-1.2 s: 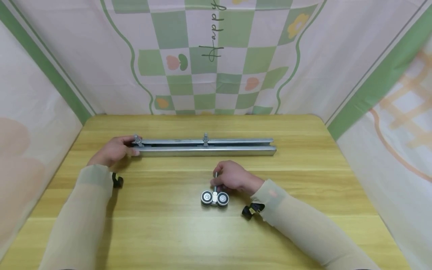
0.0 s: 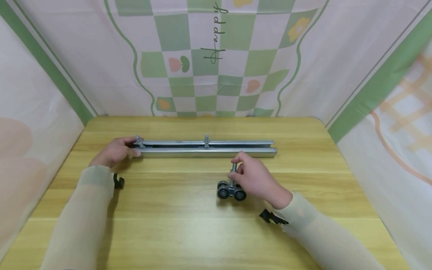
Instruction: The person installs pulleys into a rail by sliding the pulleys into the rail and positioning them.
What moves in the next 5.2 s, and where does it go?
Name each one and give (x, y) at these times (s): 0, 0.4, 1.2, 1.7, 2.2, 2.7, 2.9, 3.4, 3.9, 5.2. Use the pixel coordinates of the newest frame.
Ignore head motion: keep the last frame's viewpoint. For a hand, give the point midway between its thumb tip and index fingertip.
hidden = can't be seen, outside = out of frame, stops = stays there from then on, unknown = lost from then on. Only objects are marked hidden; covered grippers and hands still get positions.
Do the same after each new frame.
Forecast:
four-wheeled metal pulley with bolt: (232, 187) (235, 188) (237, 186) (237, 188) (237, 188) (240, 189) (243, 187) (258, 179) (273, 169) (293, 151)
right hand: (238, 169) (242, 173) (249, 176) (248, 182) (247, 182) (252, 178) (257, 175) (274, 168) (293, 157) (313, 139)

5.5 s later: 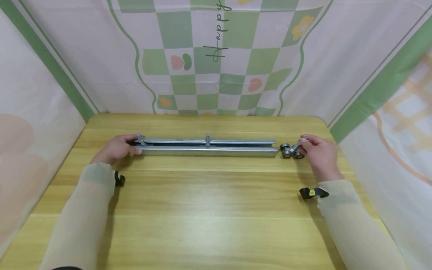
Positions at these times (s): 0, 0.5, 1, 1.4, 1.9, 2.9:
four-wheeled metal pulley with bolt: (292, 151) (288, 150) (283, 148) (283, 148) (276, 147) (267, 145)
right hand: (310, 137) (303, 136) (297, 135) (297, 135) (289, 135) (280, 136)

